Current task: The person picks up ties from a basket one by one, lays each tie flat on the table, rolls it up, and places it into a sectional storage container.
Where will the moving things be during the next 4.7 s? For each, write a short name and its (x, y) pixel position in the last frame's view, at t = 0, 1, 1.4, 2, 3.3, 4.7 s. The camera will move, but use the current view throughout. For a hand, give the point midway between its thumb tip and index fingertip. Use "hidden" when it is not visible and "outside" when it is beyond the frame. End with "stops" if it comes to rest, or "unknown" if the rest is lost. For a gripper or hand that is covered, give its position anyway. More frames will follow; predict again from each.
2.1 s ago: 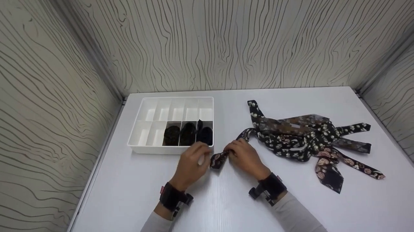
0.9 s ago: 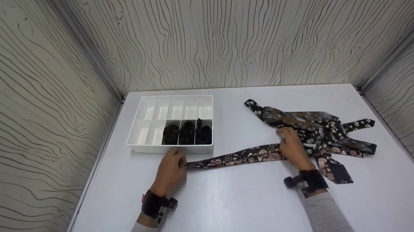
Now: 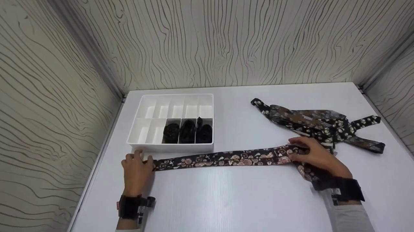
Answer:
left hand: (153, 160) (141, 162) (139, 163) (146, 164) (162, 162) (192, 163)
right hand: (294, 154) (309, 161) (311, 161) (258, 168) (250, 171) (249, 171)

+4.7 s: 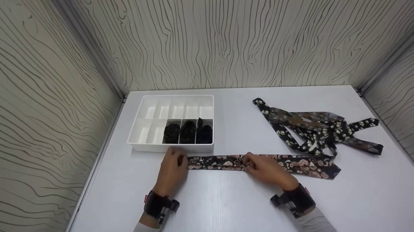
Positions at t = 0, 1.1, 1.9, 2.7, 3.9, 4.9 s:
dark tie with pink flowers: (241, 162) (255, 163) (260, 164) (258, 165) (253, 167) (220, 172)
left hand: (192, 163) (188, 166) (202, 167) (206, 174) (216, 177) (224, 179)
right hand: (249, 172) (198, 172) (203, 168) (209, 173) (218, 176) (223, 178)

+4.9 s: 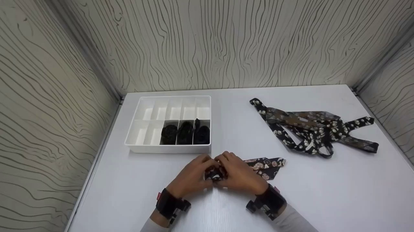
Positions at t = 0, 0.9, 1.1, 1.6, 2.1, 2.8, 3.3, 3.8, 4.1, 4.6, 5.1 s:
dark tie with pink flowers: (217, 172) (218, 173) (218, 174) (220, 173) (220, 175) (224, 174) (226, 169) (221, 168) stops
left hand: (222, 179) (223, 179) (224, 180) (225, 179) (228, 182) (226, 170) (229, 169) (228, 169) (227, 171) stops
right hand: (221, 178) (224, 181) (224, 180) (227, 180) (226, 180) (231, 179) (231, 174) (226, 176) (228, 170) (230, 174) (231, 172)

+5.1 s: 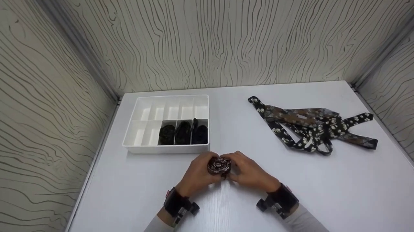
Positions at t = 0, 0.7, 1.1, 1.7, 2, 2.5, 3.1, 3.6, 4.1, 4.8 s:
dark tie with pink flowers: (219, 166) (203, 134) (200, 114) (199, 101) (198, 101) (201, 103) (201, 105) stops
left hand: (227, 173) (210, 140) (206, 120) (203, 106) (203, 107) (205, 110) (207, 111) (205, 114) (206, 116) (223, 141)
right hand: (230, 171) (219, 144) (212, 144) (212, 143) (212, 143) (212, 144) (212, 144) (212, 144) (233, 137) (278, 118)

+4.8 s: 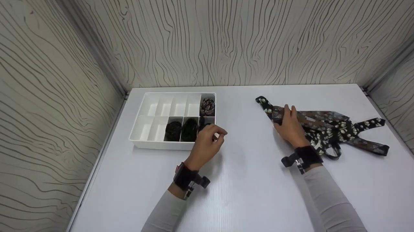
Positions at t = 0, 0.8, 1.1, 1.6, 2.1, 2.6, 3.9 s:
brown and gray patterned tie: (307, 119) (312, 115) (304, 117) (266, 127) (255, 139) (260, 141) (259, 166)
black tie with white flowers: (325, 136) (325, 136) (327, 133) (305, 136) (302, 134) (308, 126) (305, 125)
left hand: (229, 140) (231, 148) (233, 148) (247, 147) (243, 156) (231, 165) (253, 187)
right hand: (286, 119) (295, 111) (283, 116) (255, 145) (270, 148) (299, 142) (260, 158)

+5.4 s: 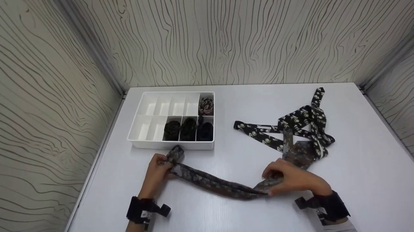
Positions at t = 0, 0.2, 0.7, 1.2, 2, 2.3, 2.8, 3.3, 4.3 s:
brown and gray patterned tie: (236, 190) (230, 175) (221, 167) (221, 162) (225, 163) (224, 164) (230, 164) (233, 164) (239, 165)
left hand: (175, 167) (167, 167) (143, 160) (134, 159) (139, 160) (140, 163) (140, 164) (149, 161) (162, 162)
right hand: (271, 191) (275, 184) (281, 174) (285, 172) (304, 168) (297, 165) (256, 171) stops

